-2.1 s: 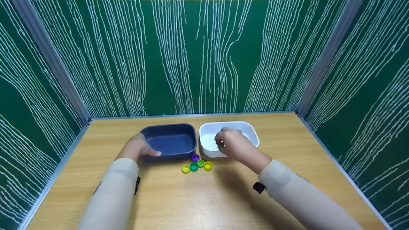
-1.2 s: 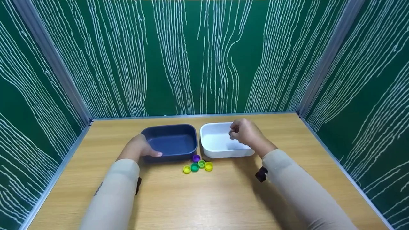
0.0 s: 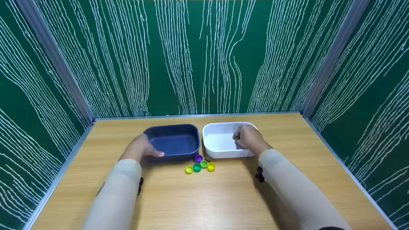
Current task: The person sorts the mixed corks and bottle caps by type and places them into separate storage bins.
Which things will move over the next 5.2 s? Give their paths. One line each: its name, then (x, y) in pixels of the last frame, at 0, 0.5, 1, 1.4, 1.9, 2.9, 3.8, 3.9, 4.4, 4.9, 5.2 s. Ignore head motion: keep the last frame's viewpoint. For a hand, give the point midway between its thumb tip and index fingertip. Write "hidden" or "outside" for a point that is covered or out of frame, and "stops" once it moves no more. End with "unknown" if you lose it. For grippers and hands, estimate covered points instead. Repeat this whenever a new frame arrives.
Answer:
right hand: (245, 139) (244, 139) (236, 136) (228, 142) (218, 157) (217, 166) stops

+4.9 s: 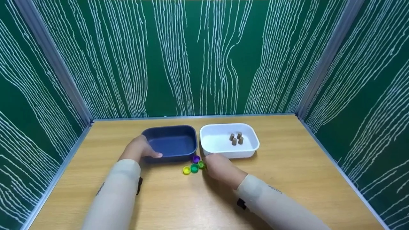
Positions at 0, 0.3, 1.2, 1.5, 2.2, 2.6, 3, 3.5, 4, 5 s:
yellow bottle cap: hidden hidden (198, 141) (193, 132) (182, 131) (179, 132) hidden hidden hidden (182, 142)
right hand: (217, 166) (216, 167) (205, 142) (199, 133) (190, 130) (189, 134) (189, 137) (188, 137) (190, 137) (203, 148)

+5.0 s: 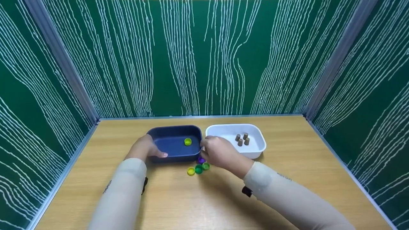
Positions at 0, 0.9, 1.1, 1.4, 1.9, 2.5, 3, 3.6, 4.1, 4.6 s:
light green bottle cap: (206, 167) (206, 167) (205, 167) hidden hidden hidden hidden (200, 152) (194, 140) (187, 141)
right hand: (209, 149) (210, 166) (210, 167) (210, 165) (211, 166) (212, 166) (212, 167) (210, 155) (201, 141) (195, 141)

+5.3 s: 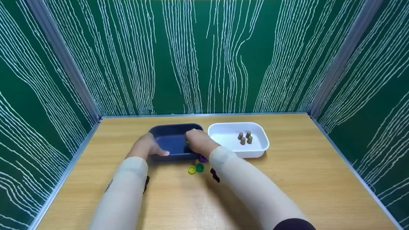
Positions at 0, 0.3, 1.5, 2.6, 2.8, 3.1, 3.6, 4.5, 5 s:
right hand: (196, 142) (196, 140) (199, 145) (208, 166) stops

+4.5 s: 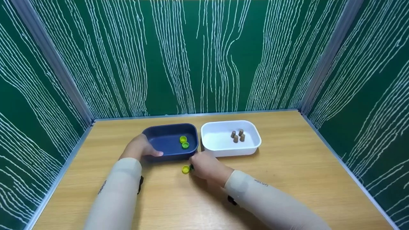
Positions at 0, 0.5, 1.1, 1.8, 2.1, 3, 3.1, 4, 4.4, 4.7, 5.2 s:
dark green bottle cap: (192, 167) (192, 167) (192, 165) (187, 146) (183, 143) (178, 146) (178, 146) hidden hidden hidden (183, 146)
right hand: (202, 167) (203, 167) (203, 165) (194, 147) (190, 143) (187, 143) (188, 143) (189, 141) (186, 144) (189, 150) (192, 160)

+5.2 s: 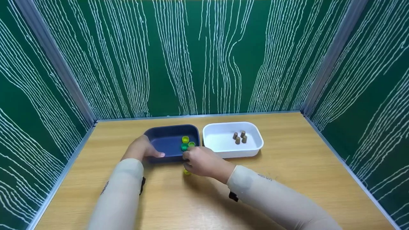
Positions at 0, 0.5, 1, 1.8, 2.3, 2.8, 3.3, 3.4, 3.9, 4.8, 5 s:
yellow bottle cap: (187, 171) (187, 171) (185, 171) hidden hidden (185, 170) (184, 165) (184, 163) (183, 157) (178, 144) (178, 147)
right hand: (193, 162) (195, 171) (194, 171) (194, 173) (194, 172) (195, 172) (194, 169) (194, 168) (191, 159) (186, 143) (186, 145)

